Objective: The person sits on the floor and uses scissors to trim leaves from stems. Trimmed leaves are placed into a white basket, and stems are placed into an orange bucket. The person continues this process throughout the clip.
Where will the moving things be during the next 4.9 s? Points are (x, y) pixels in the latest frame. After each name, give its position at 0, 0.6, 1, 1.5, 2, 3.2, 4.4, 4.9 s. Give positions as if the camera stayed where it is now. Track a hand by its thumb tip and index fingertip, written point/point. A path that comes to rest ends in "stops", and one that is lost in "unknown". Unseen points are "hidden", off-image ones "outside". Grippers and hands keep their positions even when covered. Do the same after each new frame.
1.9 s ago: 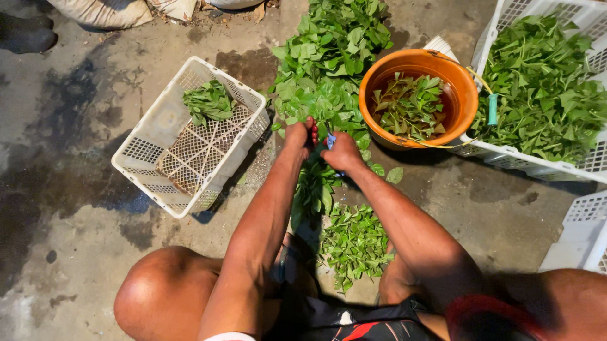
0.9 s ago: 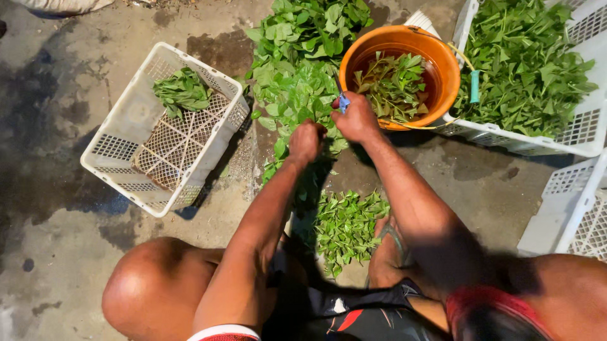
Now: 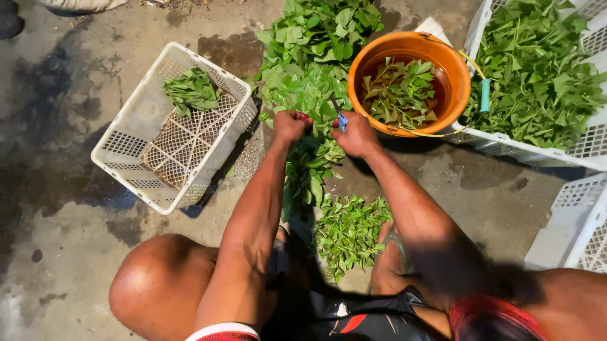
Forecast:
blue-handled scissors: (341, 119) (333, 123) (325, 123) (326, 123) (328, 123) (329, 126) (347, 108) (342, 112)
leafy green sprig: (309, 119) (305, 102) (312, 112) (312, 110) (311, 115) (312, 117) hidden hidden
left hand: (311, 119)/(308, 121) (293, 98)/(300, 106) (299, 104)/(302, 107) (301, 106)/(305, 108) (299, 108)/(299, 116) (299, 110)/(297, 117) (327, 140)/(328, 139) (326, 143)/(326, 138)
right hand: (332, 134)/(337, 126) (325, 140)/(331, 126) (321, 140)/(327, 122) (319, 137)/(326, 128) (324, 141)/(331, 131) (329, 140)/(329, 124) (339, 117)/(342, 111) (335, 122)/(338, 116)

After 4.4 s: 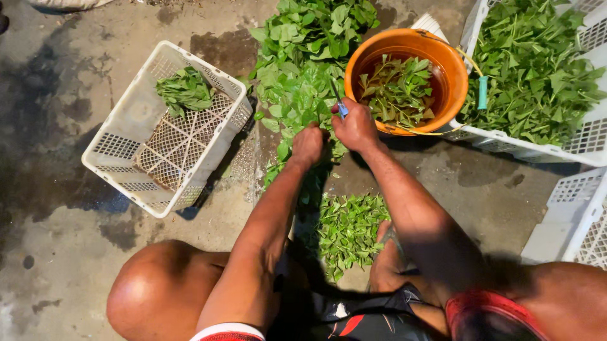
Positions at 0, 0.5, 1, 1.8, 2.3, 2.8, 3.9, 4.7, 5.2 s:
blue-handled scissors: (341, 107) (337, 112) (332, 121) (329, 118) (320, 116) (321, 119) (329, 117) (340, 110) (337, 112)
leafy green sprig: hidden (314, 126) (295, 92) (300, 100) (303, 100) (301, 108) (305, 119) hidden hidden
left hand: (322, 139)/(323, 138) (321, 143)/(321, 138) (284, 87)/(286, 86) (287, 104)/(293, 95) (294, 106)/(302, 100) (288, 104)/(291, 110) (296, 114)/(292, 121) (329, 141)/(330, 139) (322, 145)/(324, 144)
right hand: (334, 117)/(336, 110) (330, 122)/(333, 116) (323, 134)/(328, 124) (321, 133)/(326, 122) (308, 130)/(316, 117) (315, 140)/(320, 121) (323, 131)/(327, 121) (331, 122)/(336, 113) (329, 123)/(334, 115)

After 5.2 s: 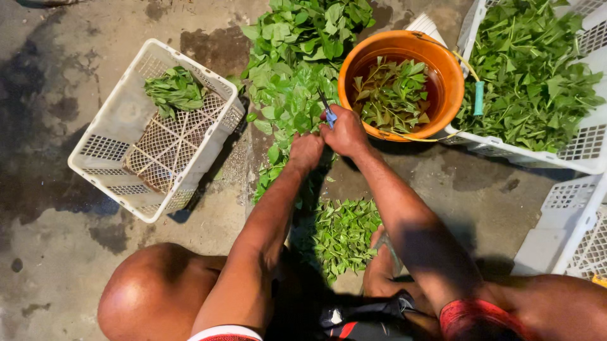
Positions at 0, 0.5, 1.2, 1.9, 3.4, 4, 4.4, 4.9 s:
blue-handled scissors: (329, 115) (325, 125) (315, 121) (311, 129) (329, 108) (339, 108) stops
leafy green sprig: (305, 130) (290, 97) (292, 103) (281, 96) (292, 107) hidden hidden hidden
leafy green sprig: hidden hidden hidden hidden hidden hidden (314, 133) (293, 110)
left hand: (316, 146)/(318, 145) (273, 91)/(278, 93) (277, 98)/(281, 98) (267, 95)/(268, 92) (279, 105)/(282, 103) (325, 150)/(326, 146) (328, 150)/(325, 148) (281, 100)/(284, 103)
right hand: (321, 127)/(326, 118) (316, 137)/(320, 125) (309, 138)/(311, 122) (304, 145)/(304, 131) (318, 124)/(324, 114) (328, 120)/(332, 112) (325, 121)/(329, 113) (323, 122)/(328, 116)

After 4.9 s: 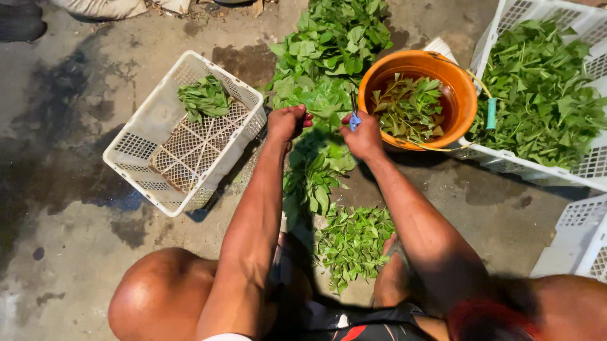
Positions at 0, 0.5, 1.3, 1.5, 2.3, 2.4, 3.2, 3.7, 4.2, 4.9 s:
blue-handled scissors: (355, 118) (332, 125) (355, 104) (346, 121) (327, 123) (329, 123) (330, 115) (331, 123) (329, 123) (325, 127)
leafy green sprig: (314, 116) (307, 100) (323, 103) (328, 109) (315, 103) (317, 105) (311, 106) (309, 106) (316, 117) (309, 110)
left hand: (304, 106)/(306, 109) (296, 105)/(296, 104) (312, 120)/(317, 119) (317, 116)/(322, 116) (298, 103)/(302, 102) (300, 104)/(304, 103) (300, 111)/(303, 107) (293, 113)/(299, 111) (303, 118)/(307, 115) (300, 115)/(303, 115)
right hand: (341, 128)/(346, 123) (323, 141)/(328, 128) (333, 109)/(336, 105) (334, 103)/(333, 107) (316, 140)/(332, 113) (318, 140)/(332, 117) (329, 134)/(330, 120) (331, 143)/(336, 124) (330, 144)/(333, 128) (327, 148)/(329, 131)

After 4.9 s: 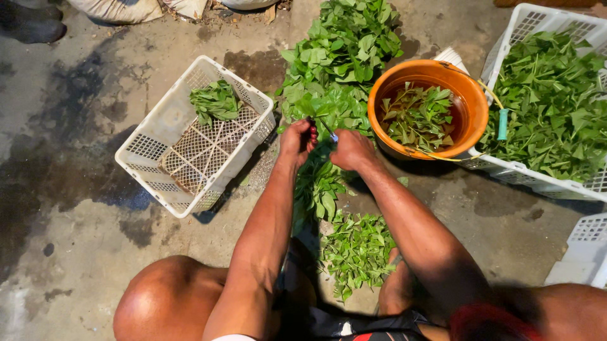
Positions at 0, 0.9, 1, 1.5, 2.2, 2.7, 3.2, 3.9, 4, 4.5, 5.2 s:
blue-handled scissors: (333, 135) (340, 129) (339, 131) (349, 124) (429, 100) (390, 106) (355, 128) (341, 150) (341, 149) (346, 147) (338, 141)
leafy green sprig: (317, 117) (317, 124) (317, 125) (316, 133) hidden hidden hidden hidden hidden hidden hidden
leafy green sprig: hidden hidden hidden hidden hidden (343, 156) (319, 128) (314, 136) (313, 137) (316, 133) (317, 129)
left hand: (308, 123)/(310, 123) (308, 120)/(310, 128) (309, 121)/(309, 128) (311, 126)/(310, 133) (340, 178)/(341, 171) (344, 149)/(342, 146) (313, 113)/(317, 111) (317, 122)/(324, 119) (317, 122)/(324, 120) (314, 125)/(324, 118) (326, 130)/(321, 112)
right hand: (334, 156)/(337, 140) (342, 149)/(342, 134) (342, 152)/(340, 136) (335, 134)/(336, 127) (407, 96)/(415, 106) (373, 112)/(378, 113) (349, 128)/(345, 133) (335, 140)/(335, 156) (335, 140)/(335, 156) (339, 134)/(338, 151) (333, 139)/(335, 152)

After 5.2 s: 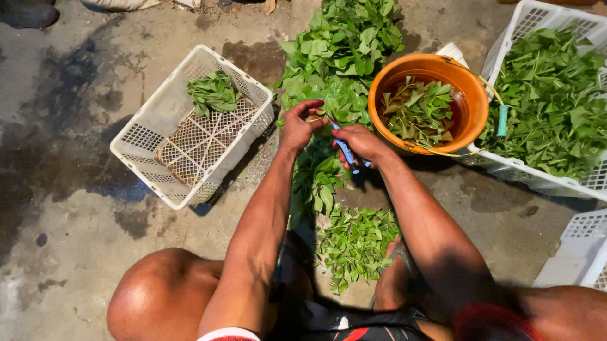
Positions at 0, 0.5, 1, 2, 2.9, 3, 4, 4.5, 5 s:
blue-handled scissors: (339, 134) (339, 136) (350, 128) (342, 135) (345, 133) (343, 134) (343, 131) stops
leafy green sprig: (318, 120) (319, 124) (330, 128) (326, 133) (324, 110) (319, 107) (329, 118) stops
left hand: (326, 122)/(322, 103) (327, 125)/(323, 108) (322, 122)/(323, 113) (321, 125)/(322, 119) (305, 107)/(309, 102) (304, 105)/(307, 101) (316, 112)/(321, 110) (318, 115)/(323, 112) (312, 116)/(318, 115)
right hand: (334, 131)/(335, 145) (334, 131)/(336, 145) (343, 127)/(344, 135) (337, 145)/(344, 142) (338, 143)/(343, 141) (336, 144)/(339, 141) (337, 143)/(341, 131) (337, 140)/(344, 133) (341, 146)/(347, 134)

